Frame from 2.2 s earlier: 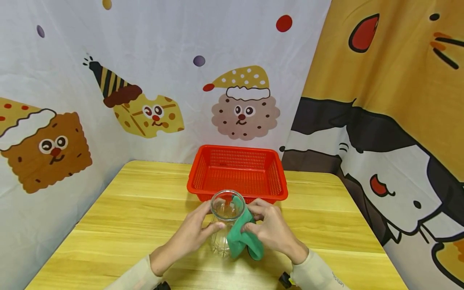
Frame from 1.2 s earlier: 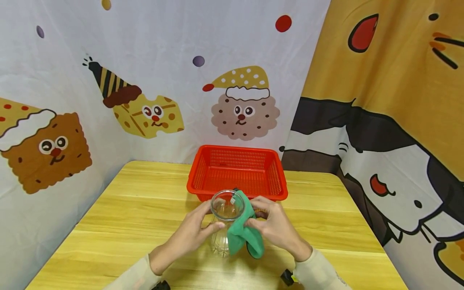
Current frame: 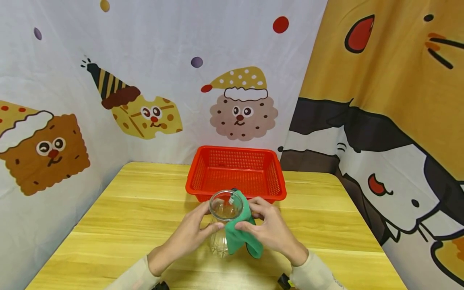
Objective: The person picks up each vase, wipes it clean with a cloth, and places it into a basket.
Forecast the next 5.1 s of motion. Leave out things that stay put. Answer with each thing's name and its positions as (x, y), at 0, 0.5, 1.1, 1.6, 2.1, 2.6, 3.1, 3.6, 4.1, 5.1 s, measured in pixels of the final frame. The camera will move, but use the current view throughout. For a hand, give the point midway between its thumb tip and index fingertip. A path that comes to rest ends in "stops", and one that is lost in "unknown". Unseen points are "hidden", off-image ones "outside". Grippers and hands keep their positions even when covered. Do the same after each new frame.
green cloth: (242, 230) (242, 231) (241, 232) (242, 234) (244, 237) (245, 240) (247, 242) (247, 244) stops
right hand: (236, 217) (236, 219) (234, 225) (236, 231) (246, 235) (244, 238) (240, 239) (241, 240) (243, 244) (239, 242)

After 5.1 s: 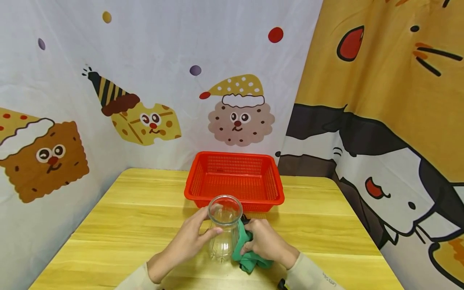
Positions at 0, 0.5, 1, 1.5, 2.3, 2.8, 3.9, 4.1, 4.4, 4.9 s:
green cloth: (247, 251) (247, 251) (247, 250) (247, 248) (246, 243) (245, 240) (243, 235) stops
right hand: (238, 247) (238, 244) (237, 241) (236, 238) (236, 231) (236, 228) (237, 218) (236, 219) stops

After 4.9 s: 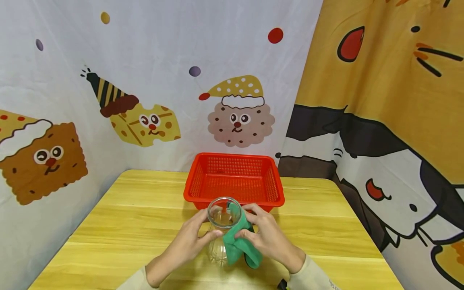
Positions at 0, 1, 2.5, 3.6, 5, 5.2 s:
green cloth: (241, 239) (243, 245) (247, 252) stops
right hand: (234, 224) (235, 235) (240, 246) (243, 252) (237, 242) (237, 241)

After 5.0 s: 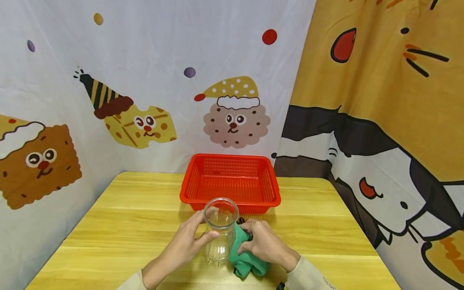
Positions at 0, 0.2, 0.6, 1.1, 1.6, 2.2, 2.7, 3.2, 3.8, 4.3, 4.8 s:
green cloth: (245, 255) (245, 255) (244, 252) (243, 248) (242, 245) (241, 243) (240, 241) (243, 238) (246, 238) (253, 238) (256, 237)
right hand: (233, 242) (233, 241) (233, 238) (233, 235) (233, 233) (232, 229) (234, 225) (237, 221) (240, 224) (248, 224) (252, 224)

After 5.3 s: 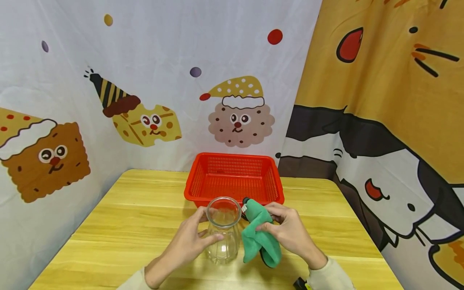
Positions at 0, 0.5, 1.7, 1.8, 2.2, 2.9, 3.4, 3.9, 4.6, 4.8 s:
green cloth: (260, 236) (260, 236) (258, 237) (258, 237) (253, 235) (244, 235) (244, 234) (242, 238) (242, 241) (243, 243)
right hand: (256, 221) (255, 222) (253, 224) (253, 224) (248, 224) (241, 219) (241, 216) (237, 220) (236, 226) (236, 230)

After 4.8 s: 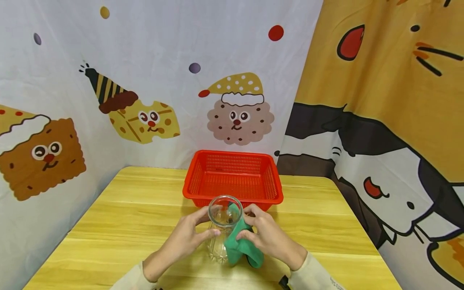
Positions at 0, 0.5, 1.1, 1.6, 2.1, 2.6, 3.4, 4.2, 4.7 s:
green cloth: (242, 242) (244, 246) (247, 249) (248, 251) (249, 252) (249, 254) (249, 253) (247, 254) (245, 249)
right hand: (236, 229) (238, 235) (238, 236) (240, 242) (243, 246) (239, 242) (237, 242) (237, 238) (235, 232)

